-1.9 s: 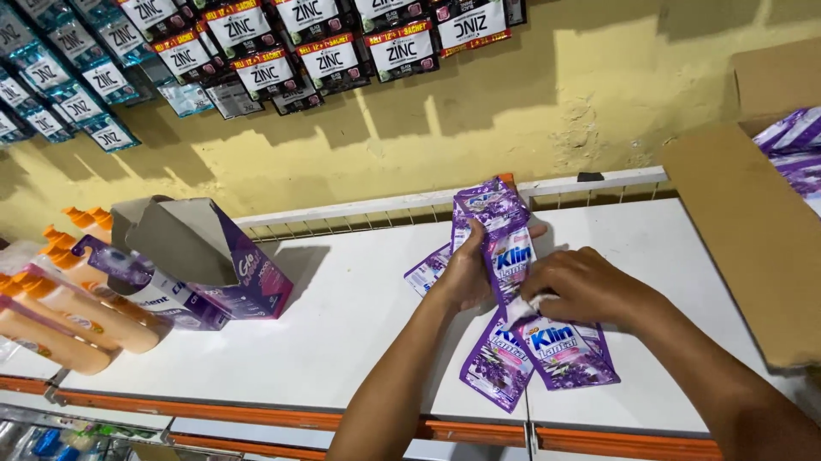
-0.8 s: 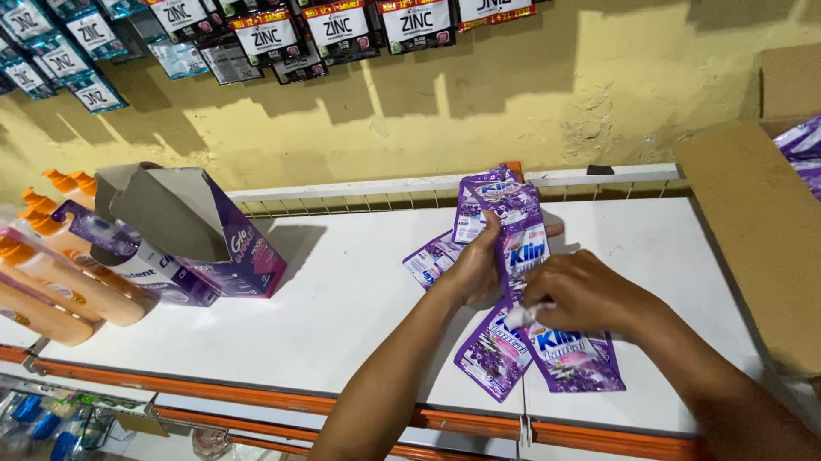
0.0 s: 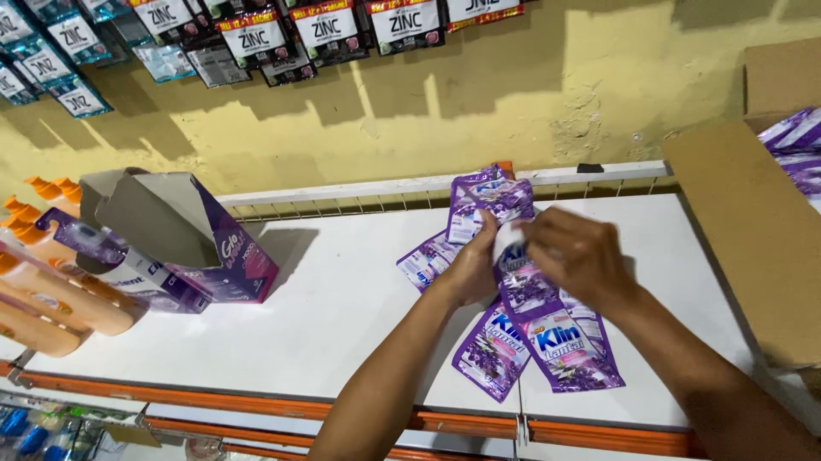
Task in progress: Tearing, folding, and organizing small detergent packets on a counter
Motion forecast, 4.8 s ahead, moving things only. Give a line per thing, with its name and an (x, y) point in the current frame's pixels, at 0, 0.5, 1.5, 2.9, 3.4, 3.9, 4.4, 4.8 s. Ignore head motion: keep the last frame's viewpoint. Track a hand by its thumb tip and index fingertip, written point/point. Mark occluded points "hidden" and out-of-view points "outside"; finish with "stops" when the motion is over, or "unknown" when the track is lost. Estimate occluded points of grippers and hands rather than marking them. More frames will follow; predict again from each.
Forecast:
strip of purple Klin detergent sachets: (518, 269) (509, 254) (513, 253) (504, 230) (512, 222) (518, 246) (524, 250) (518, 248)
small white wiping cloth: (509, 238) (512, 285) (517, 229) (497, 246) (512, 251) (525, 225) (532, 220) (522, 229)
left hand: (478, 209)/(534, 220) (479, 204)/(540, 215) (455, 190)/(484, 200) (468, 204)/(545, 205) (489, 209)/(533, 226) (497, 210)/(519, 204) (495, 208)/(552, 220) (486, 207)/(542, 212)
right hand: (525, 240)/(532, 253) (527, 281)/(529, 281) (523, 243)/(526, 217) (504, 257)/(494, 260) (504, 258)/(507, 241) (539, 230)/(528, 220) (545, 228)/(535, 211) (535, 233)/(525, 220)

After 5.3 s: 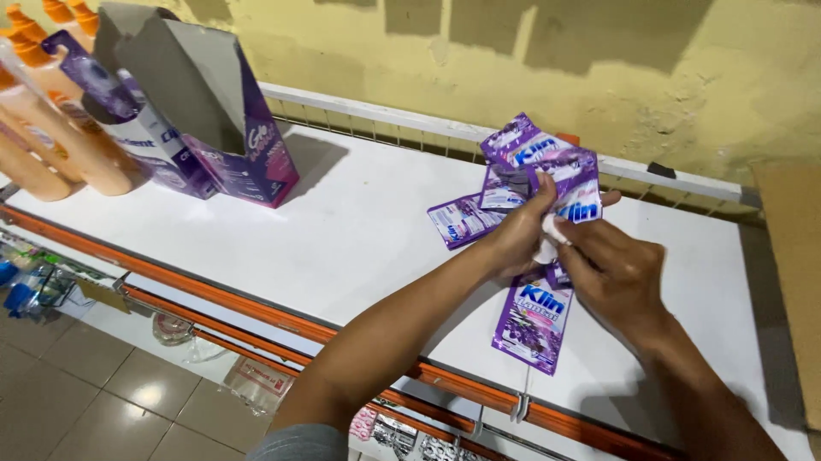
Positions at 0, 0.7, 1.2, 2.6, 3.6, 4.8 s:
strip of purple Klin detergent sachets: (564, 211) (554, 208) (546, 202) (576, 212) (564, 228) (555, 209)
small white wiping cloth: (550, 236) (539, 247) (566, 228) (564, 230) (575, 216) (542, 240)
left hand: (546, 167)/(619, 197) (512, 146)/(590, 162) (496, 138)/(574, 142) (556, 169)/(610, 222) (538, 170)/(603, 202) (513, 143)/(586, 152)
right hand: (562, 236)/(559, 225) (551, 247)/(543, 243) (580, 228)/(570, 226) (575, 231)/(568, 221) (587, 224)/(584, 226) (550, 243)/(547, 235)

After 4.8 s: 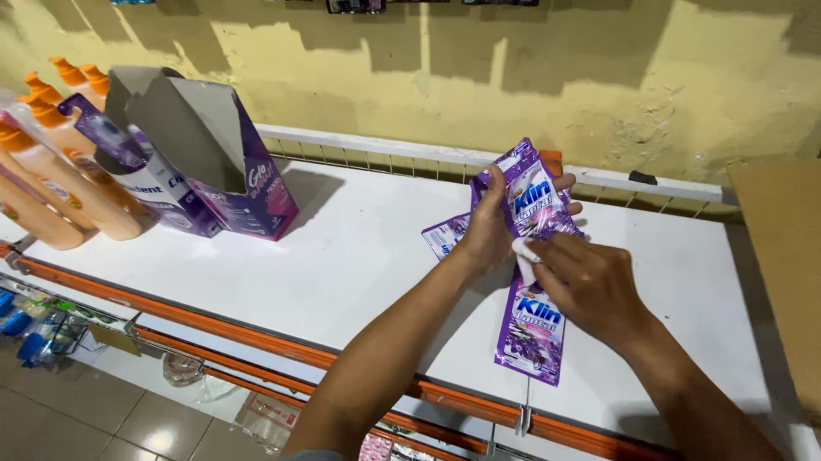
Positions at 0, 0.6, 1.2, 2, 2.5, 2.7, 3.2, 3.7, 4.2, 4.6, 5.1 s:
strip of purple Klin detergent sachets: (536, 224) (534, 228) (561, 226) (556, 239) (556, 241) (554, 238) (554, 236) (552, 227) (549, 229) (552, 225) (552, 234)
small white wiping cloth: (526, 255) (569, 229) (607, 212) (575, 220) (570, 226) (558, 232) (576, 223) (541, 249) (555, 232) (550, 239) (574, 224)
left hand: (490, 166)/(559, 169) (483, 164)/(548, 166) (534, 186)/(553, 194) (533, 190)/(577, 212) (544, 199)/(571, 222) (542, 184)/(571, 216) (538, 189)/(570, 213) (535, 181)/(586, 201) stops
right hand: (534, 256)/(530, 249) (572, 230)/(577, 220) (603, 214)/(614, 201) (588, 223)/(587, 220) (579, 236)/(579, 228) (566, 235)/(569, 228) (584, 225)/(584, 220) (546, 255)/(545, 258) (566, 240)/(563, 241) (564, 237)/(559, 238) (587, 229)/(585, 224)

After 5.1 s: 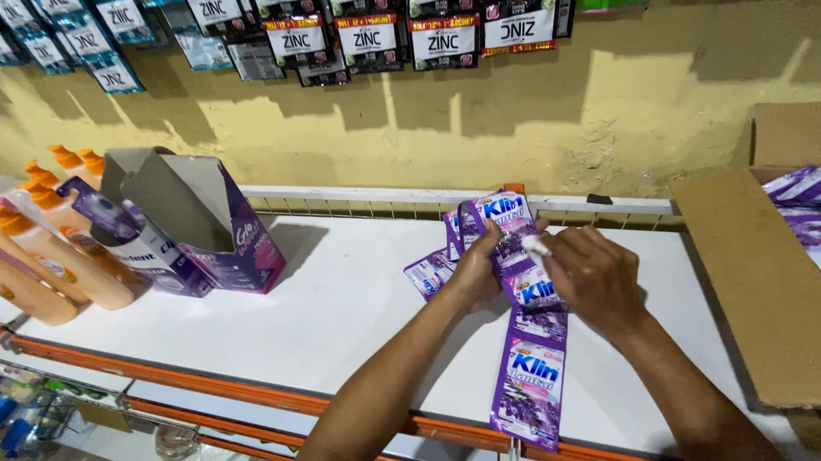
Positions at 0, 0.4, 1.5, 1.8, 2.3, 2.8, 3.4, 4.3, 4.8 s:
strip of purple Klin detergent sachets: (517, 259) (516, 259) (519, 259) (519, 251) (522, 261) (530, 252) (535, 275) (541, 294) (550, 294)
small white wiping cloth: (535, 247) (533, 243) (531, 255) (517, 269) (540, 246) (520, 281) (545, 268) (546, 262) (575, 248)
left hand: (493, 212)/(540, 222) (487, 208)/(533, 221) (496, 213)/(532, 227) (497, 220)/(548, 225) (508, 231)/(545, 250) (526, 229)/(536, 234) (518, 240)/(541, 252) (506, 236)/(544, 264) (512, 230)/(560, 252)
right hand: (546, 251)/(544, 247) (545, 248)/(543, 247) (542, 260)/(544, 255) (524, 273)/(529, 275) (551, 249)/(547, 245) (525, 280)/(527, 274) (551, 280)/(553, 274) (550, 268)/(554, 274) (580, 252)/(579, 250)

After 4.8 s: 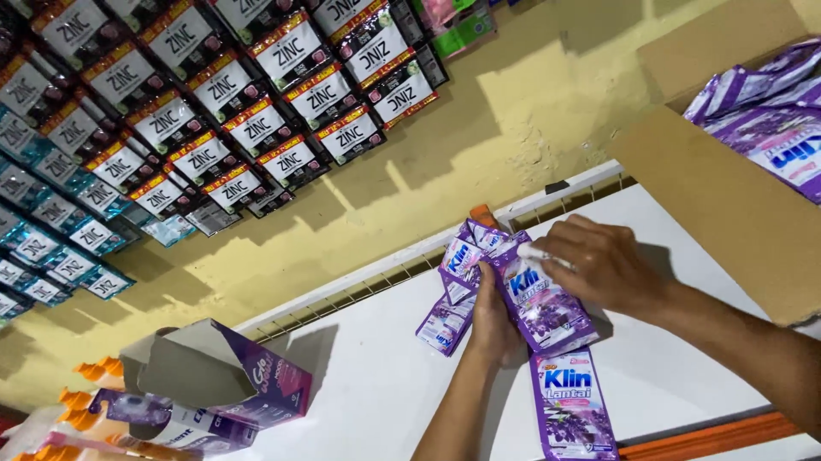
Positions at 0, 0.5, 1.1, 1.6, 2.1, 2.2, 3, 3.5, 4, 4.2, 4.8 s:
strip of purple Klin detergent sachets: (539, 300) (514, 289) (506, 294) (505, 281) (509, 288) (511, 287) (515, 284) (511, 283) (530, 289) (531, 300) (502, 287)
small white wiping cloth: (531, 254) (514, 310) (522, 281) (515, 318) (523, 272) (526, 272) (519, 292) (514, 302) (532, 242) (516, 267) (520, 306)
left hand: (476, 259)/(530, 257) (472, 252)/(523, 240) (449, 260)/(510, 238) (459, 259)/(518, 238) (455, 260)/(515, 233) (460, 260)/(523, 235) (464, 261)/(539, 244) (465, 260)/(527, 245) (493, 259)/(546, 259) (510, 260)/(565, 282) (439, 266)/(490, 231)
right hand: (537, 255)/(536, 254) (522, 306)/(524, 314) (526, 284)/(518, 274) (520, 316)/(518, 314) (534, 275)/(521, 265) (534, 277)/(521, 265) (523, 296)/(514, 284) (518, 299)/(528, 302) (538, 247)/(535, 237) (526, 275)/(520, 266) (527, 304)/(517, 299)

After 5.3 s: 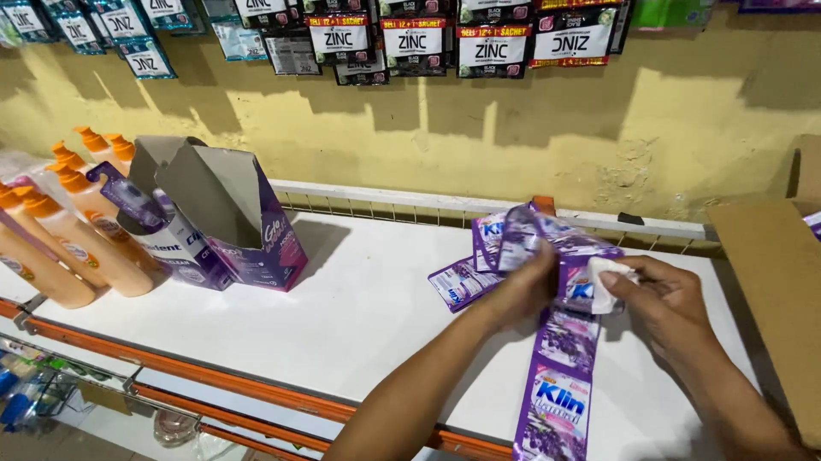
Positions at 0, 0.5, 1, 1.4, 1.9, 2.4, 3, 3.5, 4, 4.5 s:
small white wiping cloth: (605, 279) (566, 291) (587, 270) (566, 296) (575, 282) (590, 271) (584, 274) (571, 292) (563, 297) (589, 283)
left hand: (549, 241)/(593, 249) (554, 245)/(570, 290) (556, 247)/(598, 273) (560, 251)/(576, 291) (546, 241)/(596, 252) (557, 248)/(606, 273) (557, 246)/(608, 259) (543, 240)/(597, 258) (535, 231)/(595, 253) (523, 227)/(583, 236)
right hand: (603, 279)/(606, 261) (572, 290)/(578, 286) (588, 274)/(596, 256) (574, 296)/(575, 287) (580, 285)/(588, 283) (587, 276)/(596, 262) (586, 279)/(590, 265) (573, 297)/(575, 283) (568, 298)/(567, 286) (596, 280)/(591, 275)

